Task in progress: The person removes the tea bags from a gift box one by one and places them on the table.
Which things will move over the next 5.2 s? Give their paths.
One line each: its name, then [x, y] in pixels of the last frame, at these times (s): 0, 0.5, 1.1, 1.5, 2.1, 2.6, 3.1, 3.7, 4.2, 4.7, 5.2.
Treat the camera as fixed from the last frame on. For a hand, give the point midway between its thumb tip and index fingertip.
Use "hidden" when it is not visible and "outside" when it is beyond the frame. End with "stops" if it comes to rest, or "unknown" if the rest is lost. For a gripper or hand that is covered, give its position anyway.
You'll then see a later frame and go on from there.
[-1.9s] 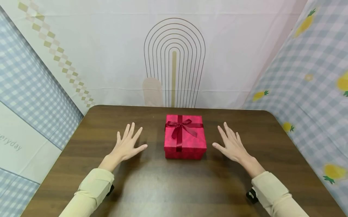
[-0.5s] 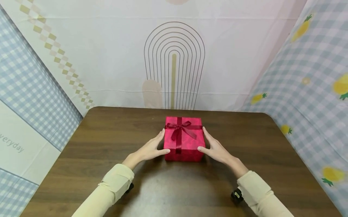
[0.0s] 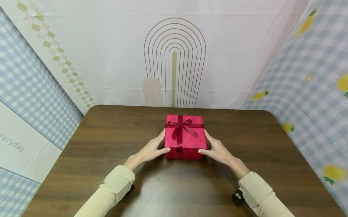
red gift box lid with bow: [185, 133] [186, 132] [186, 130] [187, 127] [176, 118] [150, 120] [131, 125] [130, 136] [132, 137] stops
left hand: [169, 138] [169, 137] [169, 135] [169, 133] [160, 124] [135, 126] [114, 132] [116, 143] stops
right hand: [202, 139] [203, 138] [203, 136] [204, 134] [194, 125] [170, 127] [150, 131] [146, 141] [148, 143] [148, 145] [146, 142]

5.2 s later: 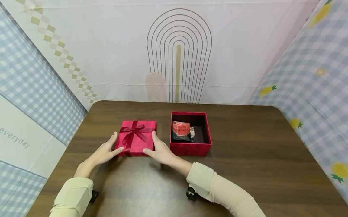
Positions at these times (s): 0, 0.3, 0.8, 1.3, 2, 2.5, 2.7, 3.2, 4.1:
left hand: [122, 140] [134, 135] [159, 131] [173, 133] [176, 133] stops
right hand: [150, 139] [158, 130] [187, 118] [191, 120] [188, 130] [186, 131] [186, 130] [187, 128] [186, 126]

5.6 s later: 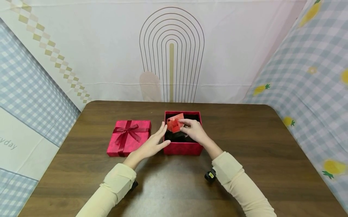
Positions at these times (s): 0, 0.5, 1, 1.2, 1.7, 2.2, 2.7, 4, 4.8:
red and black tea bag: [176, 124] [179, 121] [192, 119] [200, 118] [215, 117] [217, 121] [215, 126] [213, 128] [213, 129]
right hand: [181, 125] [183, 121] [197, 118] [206, 117] [221, 116] [223, 119] [220, 125] [218, 127] [217, 118]

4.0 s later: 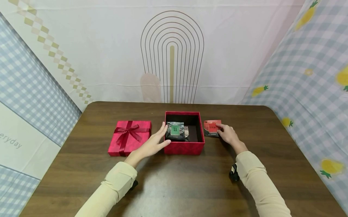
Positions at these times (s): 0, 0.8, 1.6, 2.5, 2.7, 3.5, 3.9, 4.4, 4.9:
green and black tea bag: [176, 130] [176, 130] [176, 130] [176, 130] [175, 130] [174, 129] [173, 127] [173, 126] [174, 123]
right hand: [217, 127] [216, 118] [190, 116] [182, 123] [182, 128] [181, 129] [178, 126] [175, 127] [178, 125]

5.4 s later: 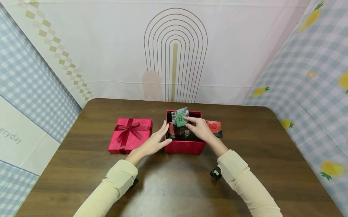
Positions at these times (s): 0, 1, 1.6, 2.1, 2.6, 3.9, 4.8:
green and black tea bag: [181, 118] [214, 114] [226, 120] [233, 125] [236, 130] stops
right hand: [185, 121] [221, 116] [231, 121] [239, 126] [242, 131] [239, 125] [205, 115]

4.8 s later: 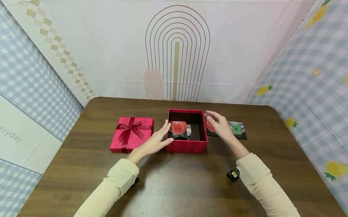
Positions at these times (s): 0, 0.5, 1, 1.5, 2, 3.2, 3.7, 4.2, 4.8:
red and black tea bag: [178, 130] [178, 130] [178, 130] [178, 129] [177, 126] [184, 117] [192, 115] [203, 114] [217, 116]
right hand: [207, 114] [192, 118] [186, 124] [183, 127] [181, 125] [190, 120] [198, 119] [211, 117] [224, 119]

